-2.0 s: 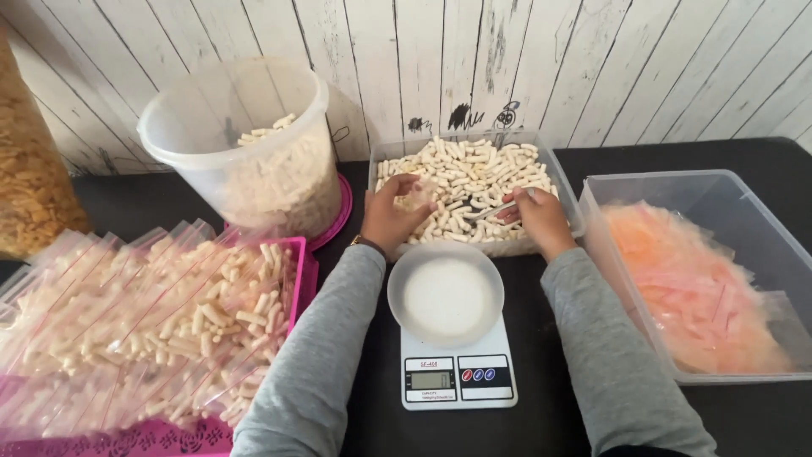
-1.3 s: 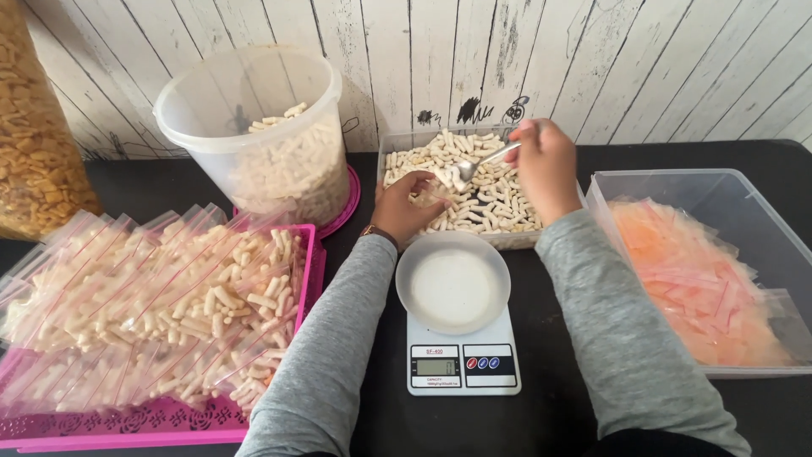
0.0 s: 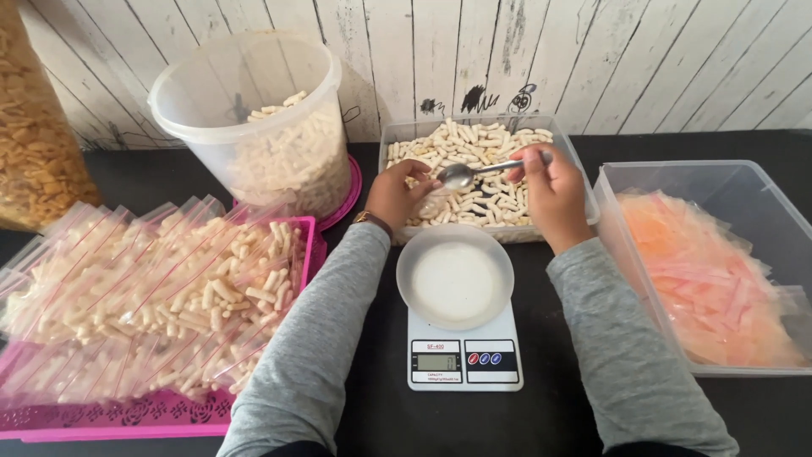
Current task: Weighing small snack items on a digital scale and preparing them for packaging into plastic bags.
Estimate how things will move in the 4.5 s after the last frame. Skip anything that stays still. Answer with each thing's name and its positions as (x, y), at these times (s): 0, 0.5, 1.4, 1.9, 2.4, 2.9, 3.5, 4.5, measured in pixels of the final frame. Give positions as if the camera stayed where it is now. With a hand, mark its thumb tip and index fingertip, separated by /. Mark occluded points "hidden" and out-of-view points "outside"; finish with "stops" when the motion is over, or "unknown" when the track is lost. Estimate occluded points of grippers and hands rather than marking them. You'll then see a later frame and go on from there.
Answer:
metal spoon: (486, 169) (510, 158) (506, 190) hidden hidden hidden hidden (537, 241)
small clear zip bag of white snack sticks: (429, 197) (432, 192) (441, 180) (460, 186) (461, 188) (459, 194) (464, 233) (458, 286)
left hand: (437, 184)/(428, 170) (425, 175)/(423, 170) (424, 158)/(423, 157) (461, 202)/(453, 176) (454, 195)/(450, 181) (458, 183)/(457, 177) (444, 219)/(442, 215) (374, 243)/(376, 229)
right hand: (534, 151)/(513, 162) (555, 146)/(537, 153) (502, 192)/(506, 177) (472, 177)/(472, 177) (475, 179)/(475, 176) (469, 182)/(469, 175) (483, 217)/(477, 204) (573, 243)/(557, 232)

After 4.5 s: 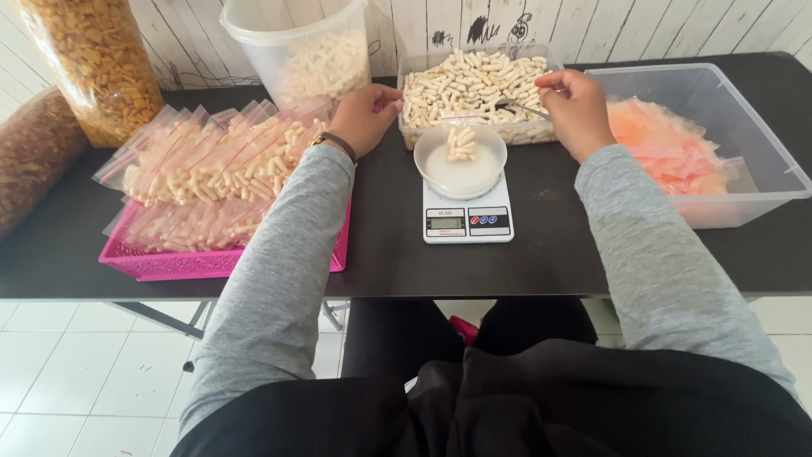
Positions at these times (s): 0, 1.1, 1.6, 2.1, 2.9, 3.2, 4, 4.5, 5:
metal spoon: (523, 108) (535, 106) hidden hidden (517, 99) (506, 89) (497, 91) (487, 53) (508, 70)
small clear zip bag of white snack sticks: (462, 141) (464, 137) (460, 102) (469, 84) (443, 85) (444, 86) (445, 88) (442, 86) (437, 86)
left hand: (399, 102)/(400, 99) (451, 116)/(448, 114) (458, 110)/(449, 105) (476, 106)/(474, 62) (459, 100)/(442, 73) (458, 99)/(441, 76) (458, 101)/(442, 80) (461, 101)/(441, 78) (439, 82)/(434, 67)
right hand: (546, 92)/(535, 87) (476, 109)/(476, 107) (470, 88)/(470, 81) (477, 71)/(472, 61) (531, 103)/(530, 98) (523, 82)/(526, 82) (534, 70)/(521, 79) (518, 29)/(509, 37) (510, 79)/(501, 68)

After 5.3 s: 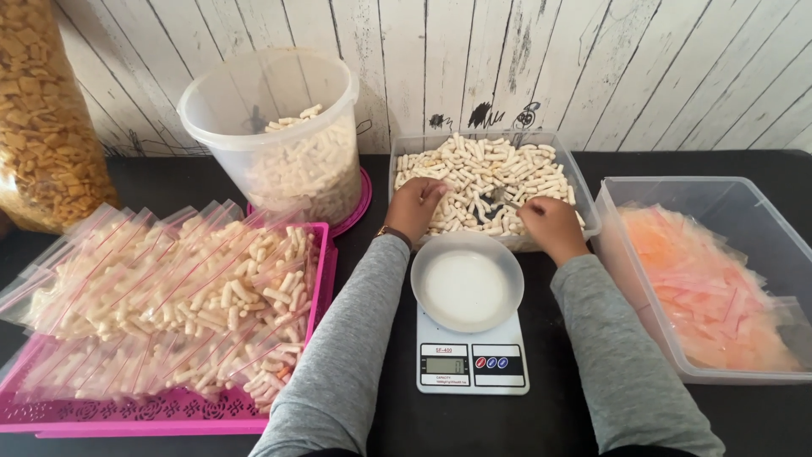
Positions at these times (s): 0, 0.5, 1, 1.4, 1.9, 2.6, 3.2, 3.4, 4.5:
metal spoon: (511, 204) hidden hidden hidden hidden (518, 212) (519, 220) (515, 212) (514, 202)
small clear zip bag of white snack sticks: (444, 206) (456, 208) (463, 204) (465, 206) (473, 220) (468, 259) (468, 259) (468, 259) (366, 263)
left hand: (445, 189)/(444, 185) (456, 196)/(457, 187) (452, 198)/(448, 195) (462, 221)/(456, 191) (457, 210)/(453, 202) (402, 236)/(400, 221) (394, 256)/(397, 245) (405, 248)/(407, 236) (349, 255)/(336, 249)
right hand: (522, 214)/(519, 215) (465, 198)/(463, 192) (476, 193)/(471, 188) (479, 204)/(479, 192) (492, 202)/(487, 199) (544, 235)/(537, 217) (547, 246)/(540, 232) (532, 238)/(527, 225) (365, 237)/(368, 230)

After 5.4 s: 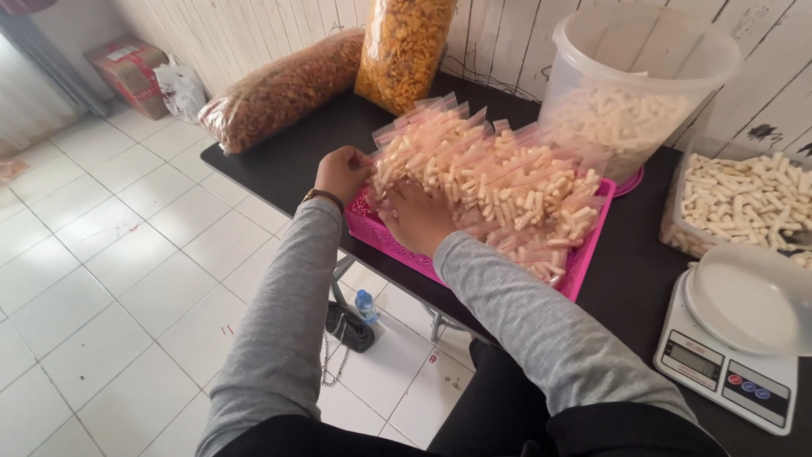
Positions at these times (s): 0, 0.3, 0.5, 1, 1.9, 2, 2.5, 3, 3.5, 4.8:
small clear zip bag with pink seal: hidden hidden hidden hidden hidden outside outside (782, 227) (769, 226) (799, 212)
left hand: (372, 171)/(367, 165) (370, 159)/(361, 147) (387, 125)/(364, 93) (690, 192)/(706, 166) (753, 225)/(745, 222) (753, 218)/(743, 219) (754, 213)/(744, 206) (771, 224)/(785, 212) (762, 218)/(764, 211) (788, 197)/(780, 168)
right hand: (386, 212)/(386, 189) (411, 215)/(409, 187) (536, 207)/(534, 181) outside outside outside outside (801, 234)/(797, 222) (804, 233)/(800, 218) outside

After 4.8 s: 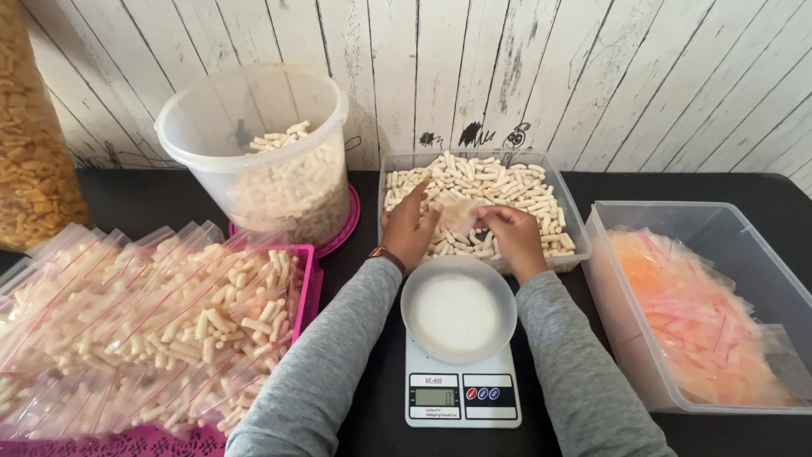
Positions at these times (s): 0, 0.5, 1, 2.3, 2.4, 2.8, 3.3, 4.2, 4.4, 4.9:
metal spoon: hidden hidden hidden (508, 227) (511, 224) (513, 210) (496, 215) (516, 225) (511, 214) (482, 188)
small clear zip bag with pink seal: (454, 216) (457, 223) (456, 211) (442, 216) (443, 215) (441, 214) (434, 209) (441, 218) stops
left hand: (441, 207)/(429, 181) (438, 216)/(428, 186) (427, 216)/(431, 187) (452, 234)/(448, 197) (454, 235)/(448, 196) (453, 231)/(442, 195) (449, 223)/(429, 188) (454, 234)/(440, 198) stops
right hand: (480, 213)/(477, 208) (480, 225)/(477, 214) (474, 227)/(479, 216) (517, 240)/(535, 220) (518, 249)/(532, 231) (541, 200)/(540, 196) (530, 205)/(521, 203) (547, 201)/(532, 214) (563, 193)/(543, 203) (521, 157)/(507, 173)

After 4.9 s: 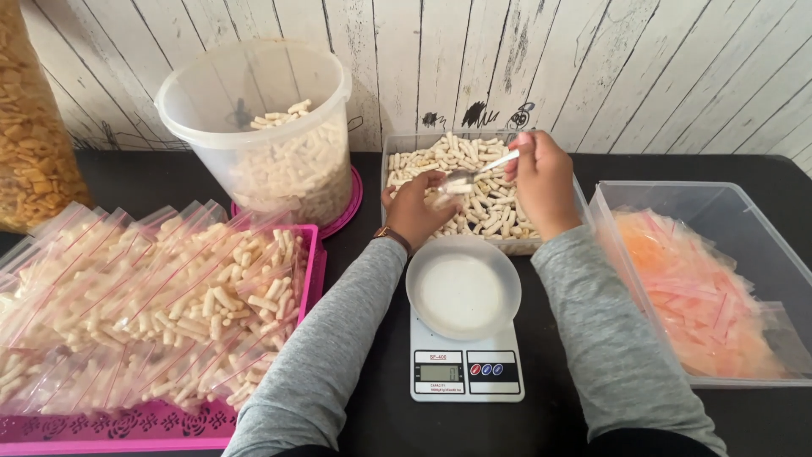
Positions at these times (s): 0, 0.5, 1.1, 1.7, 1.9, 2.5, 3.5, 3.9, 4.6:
metal spoon: (485, 168) (498, 198) (508, 203) (497, 169) (486, 159) (514, 195) (515, 200) (518, 196) (523, 187)
small clear zip bag with pink seal: (444, 197) (434, 183) (437, 185) (447, 191) (443, 189) (438, 168) (440, 163) (436, 172) (452, 201)
left hand: (458, 211)/(442, 176) (451, 196)/(432, 164) (452, 199)/(434, 165) (456, 212)/(440, 167) (454, 203)/(437, 167) (456, 180)/(432, 149) (445, 167)/(441, 142) (449, 186)/(433, 154) (463, 217)/(452, 180)
right hand: (525, 135)/(510, 152) (536, 187)/(520, 192) (543, 184)/(526, 192) (533, 144)/(517, 156) (527, 146)/(512, 147) (548, 191)/(534, 193) (557, 186)/(536, 191) (569, 186)/(550, 189) (580, 176)/(559, 182)

